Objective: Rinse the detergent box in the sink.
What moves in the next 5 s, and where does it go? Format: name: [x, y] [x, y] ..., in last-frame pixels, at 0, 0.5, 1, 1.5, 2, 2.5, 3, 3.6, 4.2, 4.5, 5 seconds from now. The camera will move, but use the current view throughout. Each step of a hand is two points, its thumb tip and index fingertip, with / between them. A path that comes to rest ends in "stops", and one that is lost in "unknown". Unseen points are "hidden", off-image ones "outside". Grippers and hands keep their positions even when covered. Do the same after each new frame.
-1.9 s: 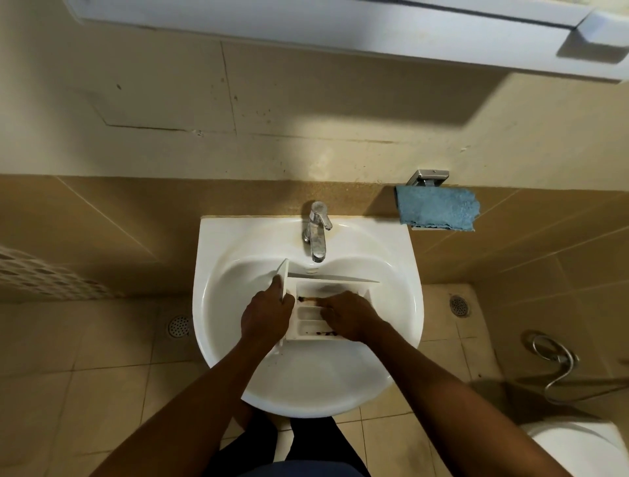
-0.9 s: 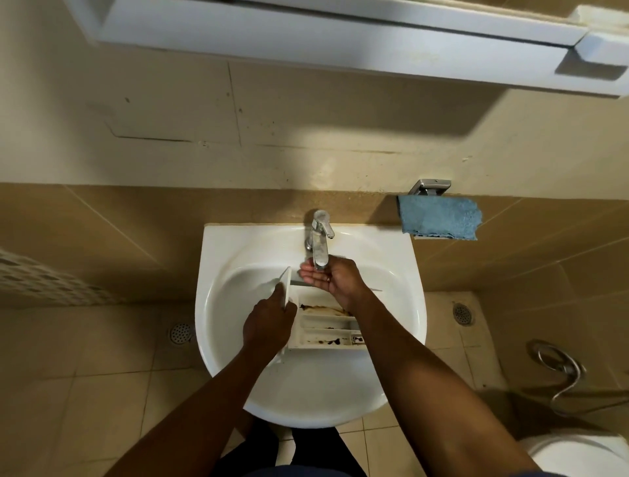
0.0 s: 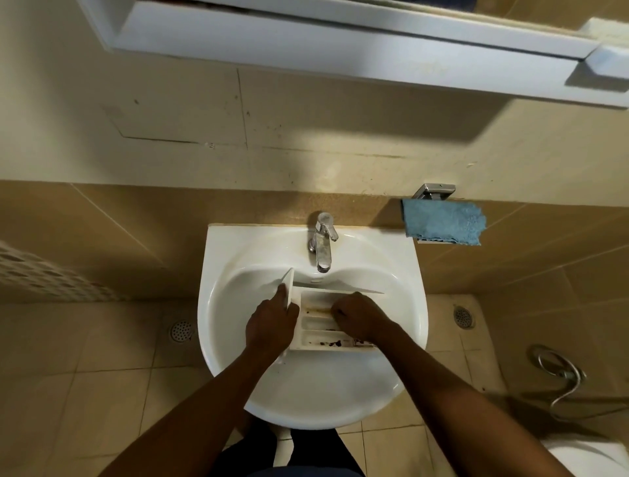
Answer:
right hand: [337, 311]/[339, 321] [314, 305]/[316, 316] [310, 310]/[307, 315] [338, 279]/[330, 285] [330, 267]/[312, 264] [340, 321]/[343, 324] [337, 316]/[348, 326] [316, 324]/[316, 312] [338, 311]/[351, 326] [314, 310]/[308, 318] [312, 309]/[304, 312]

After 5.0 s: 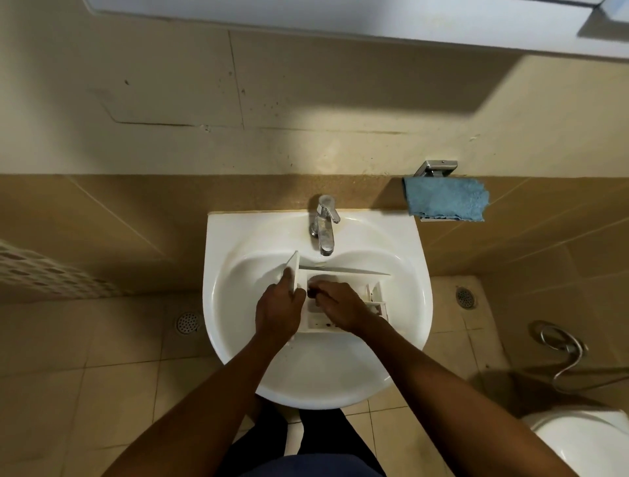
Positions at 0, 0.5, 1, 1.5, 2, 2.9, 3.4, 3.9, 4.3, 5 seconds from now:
right hand: [317, 293]/[309, 297] [328, 289]/[332, 294] [342, 276]/[337, 279] [328, 252]/[311, 247] [359, 295]/[356, 295] [350, 291]/[355, 303] [329, 244]/[307, 244] [331, 246]/[310, 245] [319, 263]/[313, 281] [315, 297]/[314, 298]

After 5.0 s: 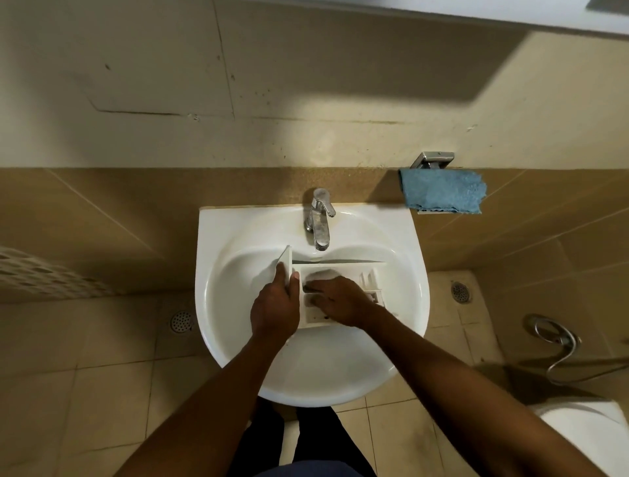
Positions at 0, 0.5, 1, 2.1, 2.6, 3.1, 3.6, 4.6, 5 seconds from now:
right hand: [311, 293]/[309, 294] [315, 295]/[318, 288] [325, 234]/[299, 239] [312, 272]/[304, 280] [323, 280]/[327, 281] [322, 276]/[331, 282] [330, 282]/[350, 294] [322, 234]/[299, 234] [323, 260]/[308, 272]

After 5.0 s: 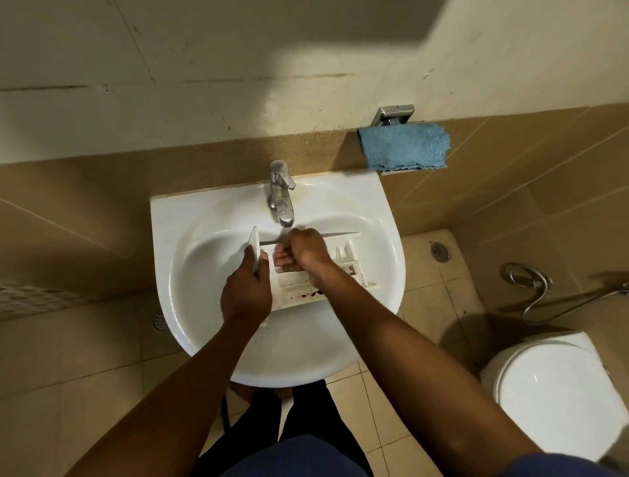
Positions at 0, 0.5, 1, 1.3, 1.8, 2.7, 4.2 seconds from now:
white plastic detergent drawer: [302, 272] [302, 273] [300, 272] [300, 272] [303, 272] [303, 272] [283, 268]
left hand: [260, 254]/[248, 243] [261, 254]/[248, 245] [261, 252]/[248, 244] [261, 253]/[248, 245] [262, 253]/[251, 245] [263, 253]/[250, 244] [249, 263]/[227, 248]
right hand: [291, 236]/[277, 251] [285, 251]/[283, 260] [285, 267]/[277, 273] [281, 257]/[276, 268] [290, 266]/[282, 273] [286, 218]/[262, 218] [257, 263]/[284, 262]

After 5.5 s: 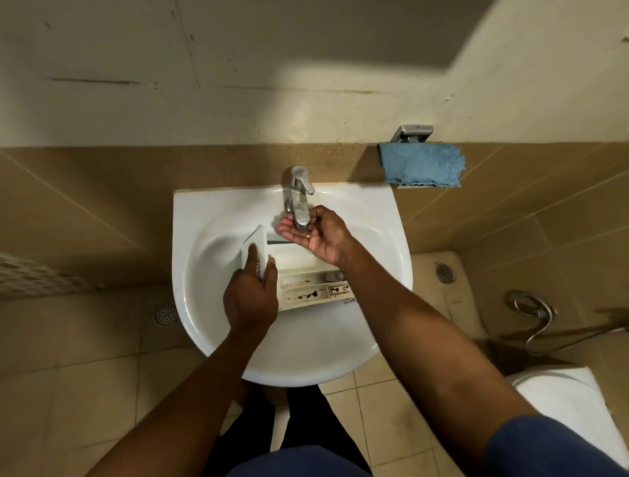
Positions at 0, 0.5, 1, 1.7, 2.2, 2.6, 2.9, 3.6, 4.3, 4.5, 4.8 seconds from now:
right hand: [306, 216]/[284, 221] [315, 276]/[319, 270] [306, 266]/[318, 272] [308, 236]/[299, 246] [315, 227]/[304, 236] [304, 215]/[282, 214] [327, 225]/[316, 239] [309, 305]/[291, 299] [296, 313]/[299, 305] [299, 311]/[295, 300] [290, 315]/[297, 309]

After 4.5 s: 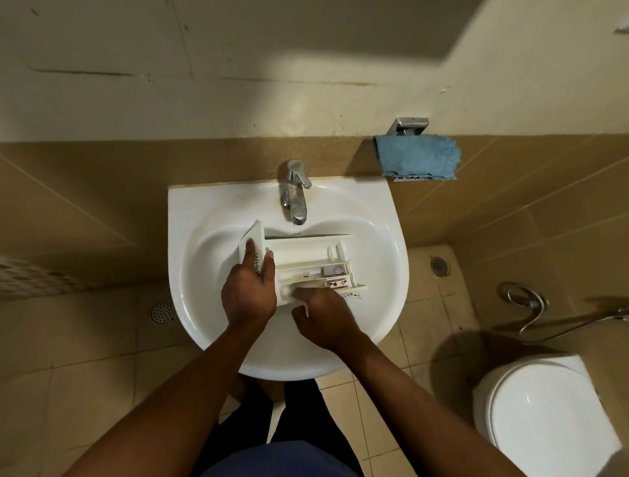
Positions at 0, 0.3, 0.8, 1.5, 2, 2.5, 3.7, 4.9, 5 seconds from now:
right hand: [297, 307]/[293, 296] [288, 311]/[295, 305] [313, 208]/[301, 214] [297, 276]/[287, 290] [295, 299]/[291, 303] [308, 303]/[292, 295] [281, 299]/[285, 301] [288, 300]/[286, 303] [310, 297]/[298, 294]

